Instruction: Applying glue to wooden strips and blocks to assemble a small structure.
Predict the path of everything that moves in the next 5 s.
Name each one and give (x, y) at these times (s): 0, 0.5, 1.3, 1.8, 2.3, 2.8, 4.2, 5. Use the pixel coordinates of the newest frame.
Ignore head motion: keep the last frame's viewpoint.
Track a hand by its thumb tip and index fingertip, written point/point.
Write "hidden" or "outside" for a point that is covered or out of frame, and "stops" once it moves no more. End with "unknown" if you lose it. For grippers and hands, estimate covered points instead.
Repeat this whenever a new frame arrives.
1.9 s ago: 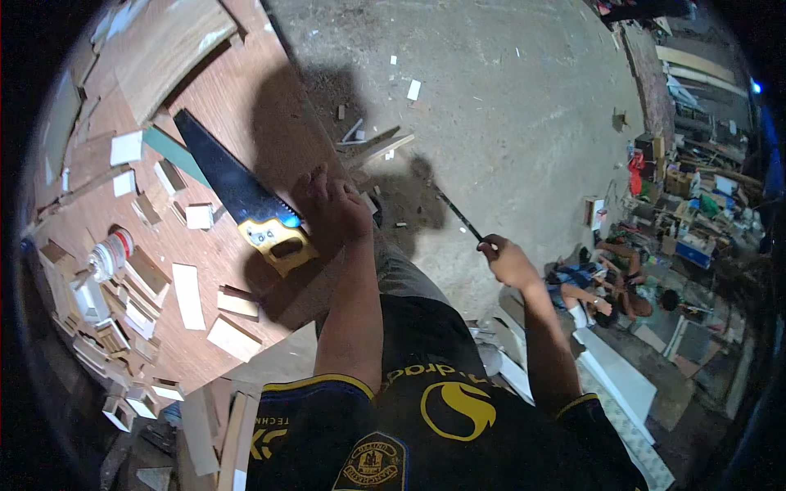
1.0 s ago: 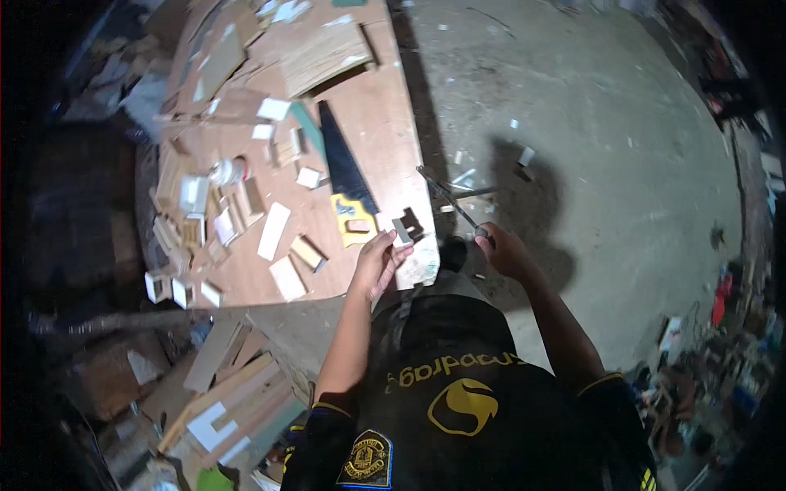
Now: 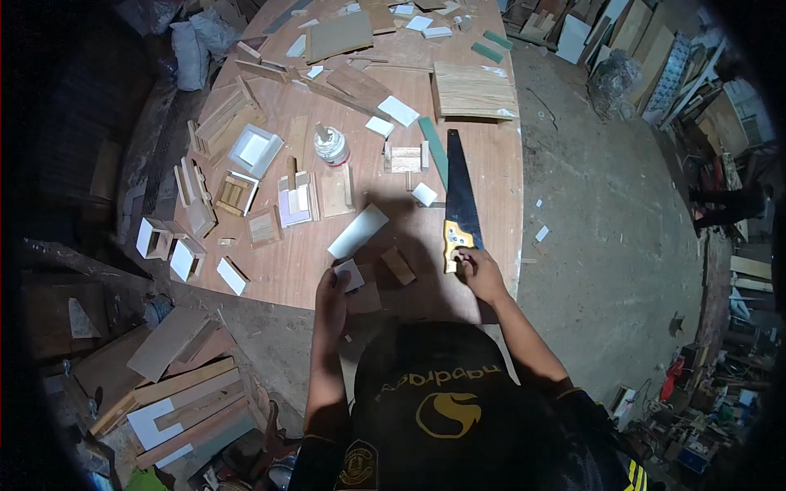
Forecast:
white-faced wooden block: (349, 275) (319, 276) (346, 234) (347, 234) (353, 231) (358, 231) hidden (343, 272)
small white square wood piece: (424, 194) (424, 192) (380, 253) (354, 236) (361, 232) (362, 234) (328, 268) (328, 268)
yellow and brown sanding block: (398, 266) (398, 266) (398, 266) (398, 266) (398, 266) (398, 266) (380, 267) (417, 246)
left hand: (346, 272)/(350, 267) (308, 279)/(313, 272) (330, 242)/(342, 221) (340, 239)/(346, 222) (352, 241)/(349, 215) (353, 242)/(349, 215) (368, 288)/(369, 284) (333, 277)/(343, 267)
right hand: (466, 263)/(463, 250) (428, 205)/(434, 188) (363, 263)/(369, 236) (370, 262)/(372, 236) (372, 257)/(378, 231) (372, 257)/(379, 231) (381, 270)/(384, 276) (399, 259)/(410, 244)

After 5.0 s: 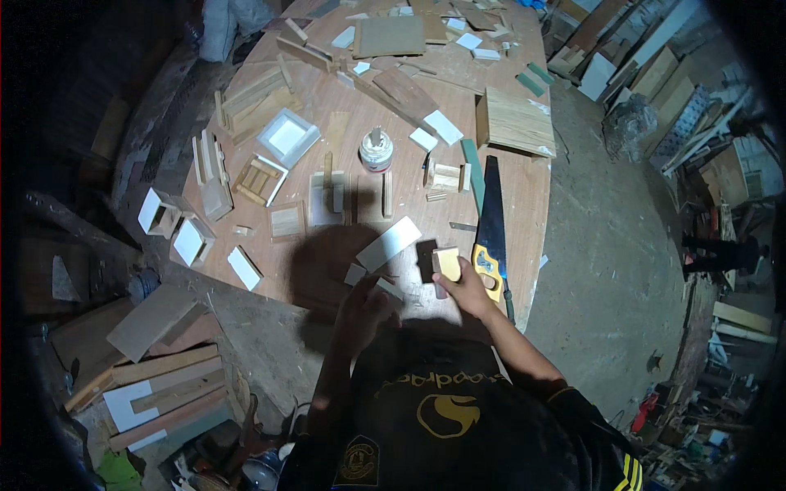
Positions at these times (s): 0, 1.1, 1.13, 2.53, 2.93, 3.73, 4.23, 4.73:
white-faced wooden block: (389, 290) (466, 352) (466, 357) (477, 378) (479, 373) (478, 381) (451, 384) (465, 371)
yellow and brown sanding block: (446, 266) (551, 310) (547, 322) (511, 373) (499, 422) (503, 397) (558, 294) (549, 315)
left hand: (382, 295)/(387, 283) (470, 357)/(457, 350) (470, 359)/(455, 353) (442, 361)/(473, 351) (445, 364)/(483, 364) (449, 350)/(486, 341) (414, 377)/(452, 363) (426, 368)/(458, 348)
right hand: (431, 279)/(440, 264) (542, 345)/(564, 290) (545, 350)/(567, 296) (522, 395)/(537, 380) (524, 411)/(532, 418) (527, 401)/(529, 412) (586, 296)/(541, 280) (580, 321)/(528, 311)

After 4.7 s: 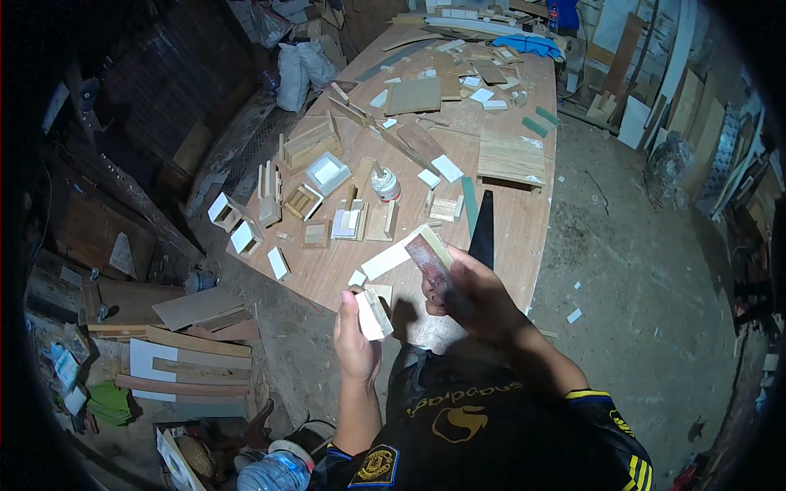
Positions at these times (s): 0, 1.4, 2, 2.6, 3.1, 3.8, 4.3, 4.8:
white-faced wooden block: (372, 314) (390, 338) (387, 314) (383, 309) (374, 308) (370, 314) (377, 305) (341, 284)
yellow and brown sanding block: (436, 264) (399, 327) (382, 339) (370, 353) (368, 339) (424, 280) (406, 287) (367, 261)
left hand: (336, 292)/(368, 290) (353, 302)/(384, 297) (363, 302)/(388, 299) (360, 296)/(390, 308) (347, 298)/(380, 305) (342, 318)/(385, 302) (385, 305)/(376, 286) (344, 275)/(335, 266)
right hand: (454, 262)/(421, 261) (409, 357)/(401, 299) (412, 350)/(397, 316) (406, 356)/(369, 333) (405, 346)/(386, 321) (416, 316)/(425, 245) (403, 308)/(403, 258) (356, 274)/(375, 227)

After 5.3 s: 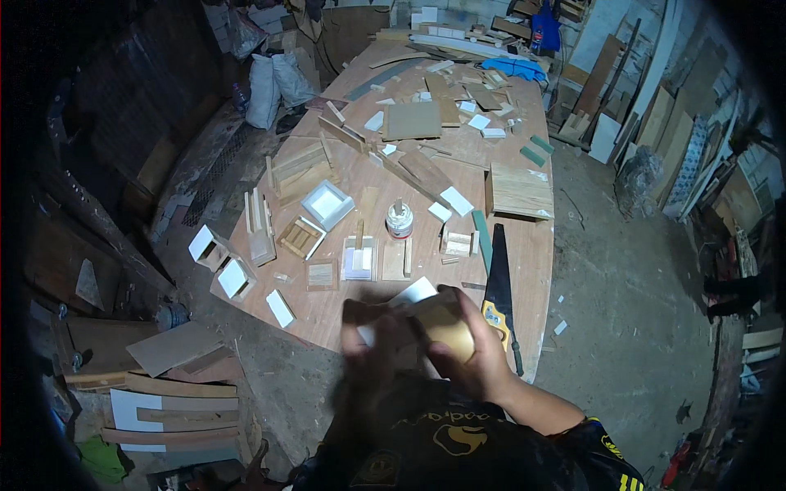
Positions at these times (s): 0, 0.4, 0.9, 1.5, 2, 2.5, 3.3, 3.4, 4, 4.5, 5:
white-faced wooden block: (372, 334) (443, 331) (434, 310) (464, 308) (508, 337) (539, 357) (524, 353) (512, 350) (451, 337) (425, 315) (415, 331)
yellow and brown sanding block: (442, 327) (469, 287) (470, 300) (517, 285) (549, 318) (578, 365) (599, 386) (574, 380) (502, 340) (483, 310) (485, 297)
left hand: (380, 312)/(373, 310) (428, 318)/(409, 308) (416, 292)/(413, 284) (467, 296)/(463, 275) (516, 330)/(522, 306) (541, 364)/(546, 353) (532, 357)/(531, 334) (522, 350)/(519, 325) (458, 368)/(460, 319) (438, 334)/(440, 321) (404, 339)/(412, 313)
right hand: (430, 344)/(449, 286) (460, 305)/(483, 248) (460, 318)/(481, 255) (508, 299)/(522, 250) (542, 345)/(573, 310) (566, 380)/(600, 350) (585, 393)/(622, 362) (557, 390)/(593, 355) (484, 350)/(527, 313) (467, 323)/(504, 278) (477, 318)/(499, 262)

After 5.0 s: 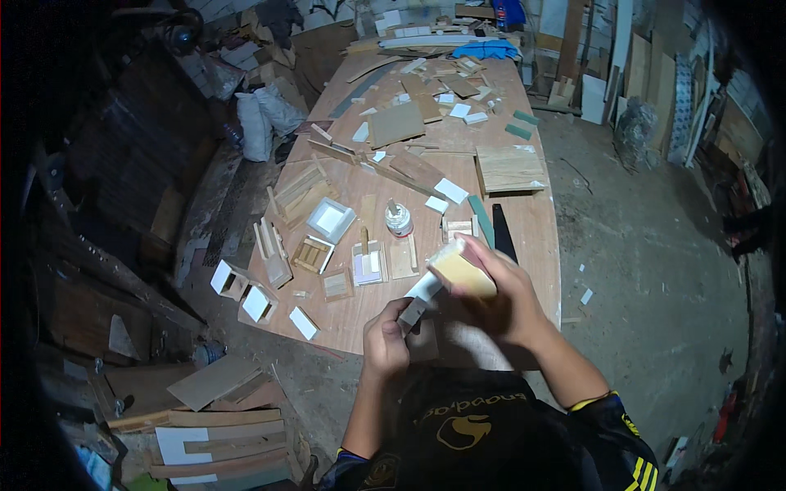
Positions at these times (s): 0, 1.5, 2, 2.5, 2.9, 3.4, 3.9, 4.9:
white-faced wooden block: (411, 315) (411, 350) hidden hidden hidden hidden (406, 325) (394, 323)
yellow and brown sanding block: (462, 270) (443, 323) (418, 341) (412, 336) (409, 326) (407, 319) (407, 291) (449, 261)
left hand: (395, 321)/(411, 301) (428, 335)/(413, 318) (439, 338)/(426, 323) (431, 332)/(418, 315) (425, 329)/(420, 323) (412, 330)/(408, 322) (414, 324)/(413, 313) (387, 309)/(385, 300)
right hand: (460, 292)/(466, 234) (453, 341)/(430, 289) (455, 357)/(427, 335) (443, 346)/(414, 316) (438, 325)/(424, 314) (430, 342)/(412, 318) (421, 319)/(421, 298) (448, 285)/(449, 237)

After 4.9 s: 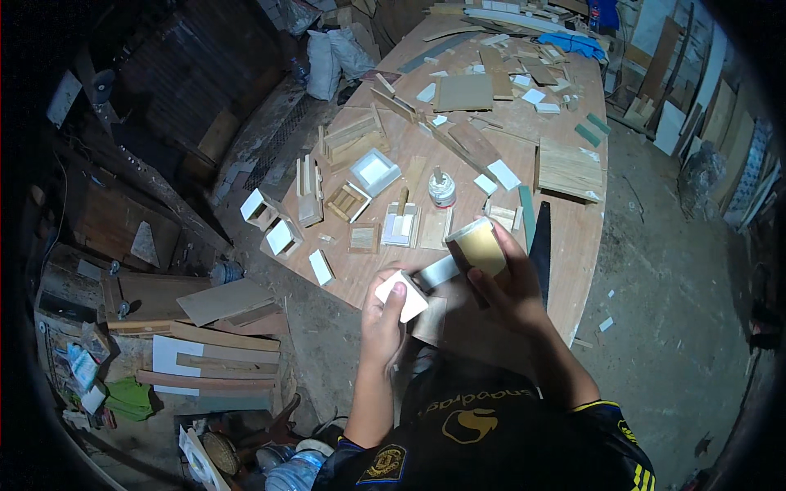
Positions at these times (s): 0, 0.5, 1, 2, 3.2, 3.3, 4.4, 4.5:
white-faced wooden block: (402, 296) (433, 310) (405, 309) (408, 313) hidden hidden (391, 302) (387, 307)
yellow and brown sanding block: (476, 250) (463, 276) (463, 277) (458, 277) (408, 307) (411, 308) (418, 285) (410, 294)
left hand: (399, 281)/(401, 270) (430, 300)/(425, 289) (418, 308)/(399, 294) (418, 313)/(410, 302) (431, 310)/(415, 294) (435, 310)/(420, 297) (406, 300)/(401, 294) (400, 299)/(395, 293)
right hand: (467, 275)/(485, 224) (456, 300)/(473, 245) (458, 300)/(469, 252) (456, 303)/(465, 250) (421, 330)/(410, 285) (421, 332)/(412, 287) (430, 310)/(410, 252) (426, 317)/(407, 272)

